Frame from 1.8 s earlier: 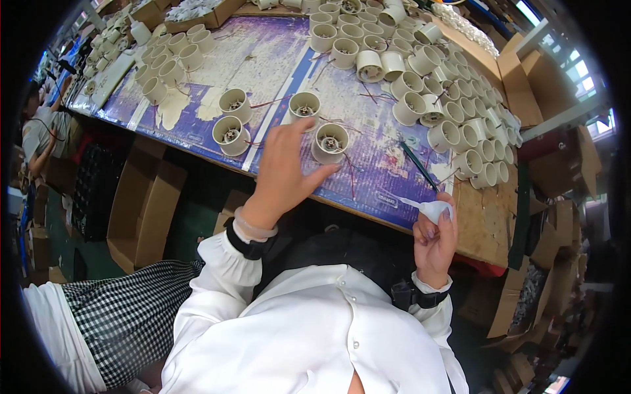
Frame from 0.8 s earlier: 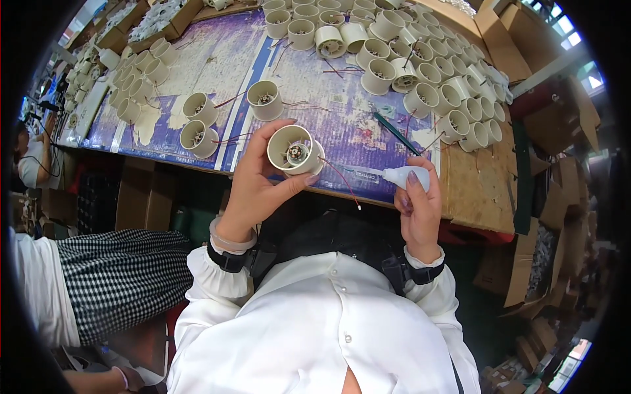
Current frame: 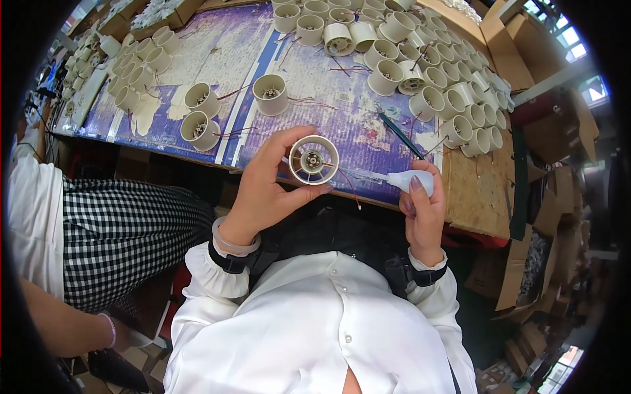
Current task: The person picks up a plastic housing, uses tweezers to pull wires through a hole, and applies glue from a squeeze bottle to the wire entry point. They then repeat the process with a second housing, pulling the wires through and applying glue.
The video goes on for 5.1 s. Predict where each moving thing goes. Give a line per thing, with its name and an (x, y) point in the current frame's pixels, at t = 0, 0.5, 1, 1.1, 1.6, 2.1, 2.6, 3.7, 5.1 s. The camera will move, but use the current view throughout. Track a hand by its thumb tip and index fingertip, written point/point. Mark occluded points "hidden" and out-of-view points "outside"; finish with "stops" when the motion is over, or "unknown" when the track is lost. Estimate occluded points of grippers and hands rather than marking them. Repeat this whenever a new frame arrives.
white glue squeeze bottle: (410, 181) (415, 187) (416, 188) (416, 188) (417, 191) (424, 190) (434, 186) (420, 181) (414, 178)
cream plastic housing with wires: (314, 160) (315, 165) (314, 165) (315, 165) (317, 166) (303, 161) (235, 127) stops
cream plastic housing with wires: (270, 94) (270, 94) (270, 94) (270, 94) (270, 94) (270, 94) (270, 94) hidden (314, 148)
left hand: (323, 186)/(312, 132) (325, 189)/(315, 137) (325, 189)/(314, 139) (325, 189)/(313, 139) (325, 191)/(315, 142) (318, 192)/(302, 138) (251, 141)/(233, 102) unknown
right hand: (414, 178)/(413, 163) (415, 184)/(421, 164) (413, 190)/(423, 169) (412, 191)/(423, 169) (412, 193)/(423, 170) (424, 189)/(430, 170) (443, 183)/(440, 167) (424, 179)/(427, 160) (414, 176)/(421, 158)

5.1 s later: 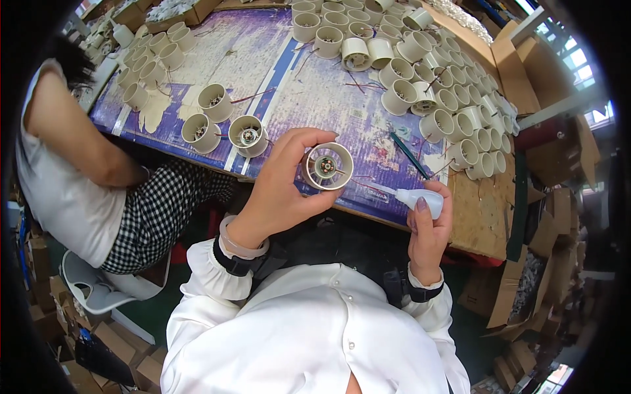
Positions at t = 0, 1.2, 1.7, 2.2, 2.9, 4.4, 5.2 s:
white glue squeeze bottle: (419, 201) (418, 206) (419, 206) (420, 207) (448, 207) (472, 215) (486, 219)
cream plastic housing with wires: (327, 166) (324, 172) hidden hidden (309, 173) (190, 114) (189, 121)

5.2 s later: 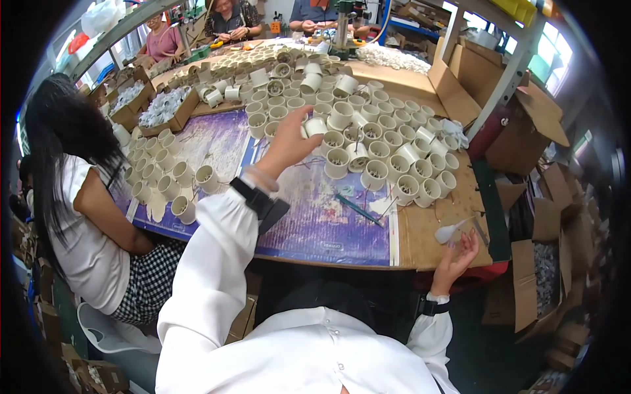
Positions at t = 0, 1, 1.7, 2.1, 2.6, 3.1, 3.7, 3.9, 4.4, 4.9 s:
cream plastic housing with wires: (314, 129) (318, 193) (293, 189) (297, 190) (296, 200) (291, 207) (295, 218) (293, 216) (290, 211) (281, 212)
left hand: (321, 136)/(309, 107) (314, 213)/(317, 151) (265, 185)/(308, 183) (271, 182)/(315, 187) (281, 200)/(301, 189) (290, 217)/(303, 188) (310, 246)/(299, 195) (308, 244)/(297, 194) (296, 222)/(296, 192) (302, 223)/(286, 198)
right hand: (450, 242)/(470, 232) (350, 200)/(318, 195) (297, 222)/(324, 189) (307, 208)/(319, 183) (320, 219)/(323, 198) (316, 223)/(320, 215) (320, 239)/(325, 230) (320, 237)/(324, 231) (316, 236)/(322, 236) (327, 249)/(327, 238)

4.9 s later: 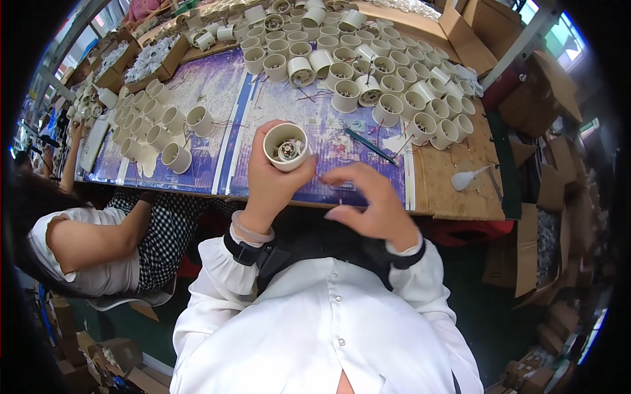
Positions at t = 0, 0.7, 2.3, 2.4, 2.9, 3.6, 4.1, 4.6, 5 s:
dark green tweezers: (370, 145) (365, 152) (372, 169) (373, 169) (368, 171) (368, 171) (364, 172) (364, 173) (361, 176)
cream plastic housing with wires: (287, 147) (301, 163) (318, 180) stops
left hand: (312, 159)/(293, 130) (319, 176)/(301, 144) (331, 193)/(319, 158) (335, 197)/(320, 158) stops
right hand: (342, 188)/(343, 176) (377, 166)/(371, 154) (348, 176)/(357, 165) (347, 175)/(356, 165) (342, 179)/(352, 167) stops

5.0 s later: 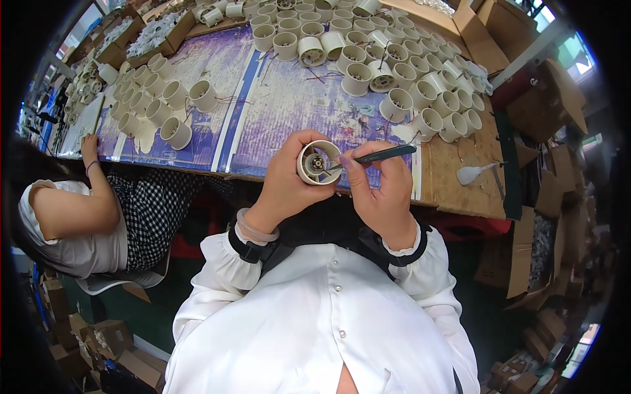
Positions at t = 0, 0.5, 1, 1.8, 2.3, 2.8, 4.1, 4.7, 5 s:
dark green tweezers: (375, 157) (374, 169) (373, 168) (379, 173) (373, 171) (369, 170) (357, 144) (405, 146) (385, 176)
cream plastic housing with wires: (320, 163) (321, 167) (320, 167) (321, 165) (321, 167) (317, 167) (281, 130) stops
cream plastic housing with wires: (396, 104) (396, 104) (396, 104) (396, 104) (396, 104) (396, 104) (343, 143) (323, 129) (324, 131)
left hand: (336, 182)/(323, 142) (335, 183)/(323, 145) (336, 187)/(323, 144) (336, 184)/(324, 143) (336, 185)/(324, 145) (332, 183)/(320, 145) (341, 172)/(322, 107) (308, 122)/(342, 128) (310, 124)/(341, 128)
right hand: (349, 160)/(358, 151) (347, 165)/(358, 160) (342, 170)/(352, 163) (347, 170)/(358, 165) (344, 167)/(357, 164) (341, 168)/(353, 165) (365, 147)/(360, 134) (379, 144)/(377, 140) (350, 162)/(353, 149)

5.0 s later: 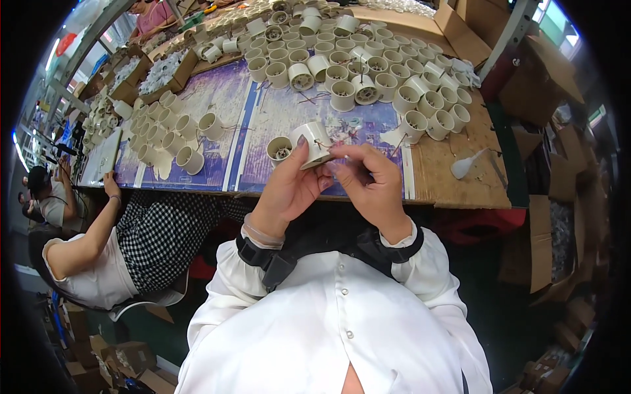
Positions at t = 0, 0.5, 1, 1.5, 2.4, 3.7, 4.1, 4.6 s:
dark green tweezers: (367, 175) (364, 171) (369, 169) (364, 184) (354, 196) (394, 166) (419, 160) (365, 162)
cream plastic housing with wires: (313, 144) (317, 149) (314, 151) (312, 152) (312, 156) (302, 163) (317, 171) (320, 176)
left hand: (298, 139)/(327, 139) (311, 151)/(328, 140) (316, 166)/(321, 134) (322, 169)/(313, 129) (312, 164)/(312, 135) (323, 173)/(300, 142) (333, 185)/(315, 150) (338, 191)/(318, 153)
right hand: (334, 167)/(335, 155) (337, 159)/(339, 151) (347, 166)/(349, 166) (340, 173)/(351, 171) (333, 170)/(338, 169) (386, 174)/(383, 163) (392, 162)/(404, 147) (338, 170)/(347, 160)

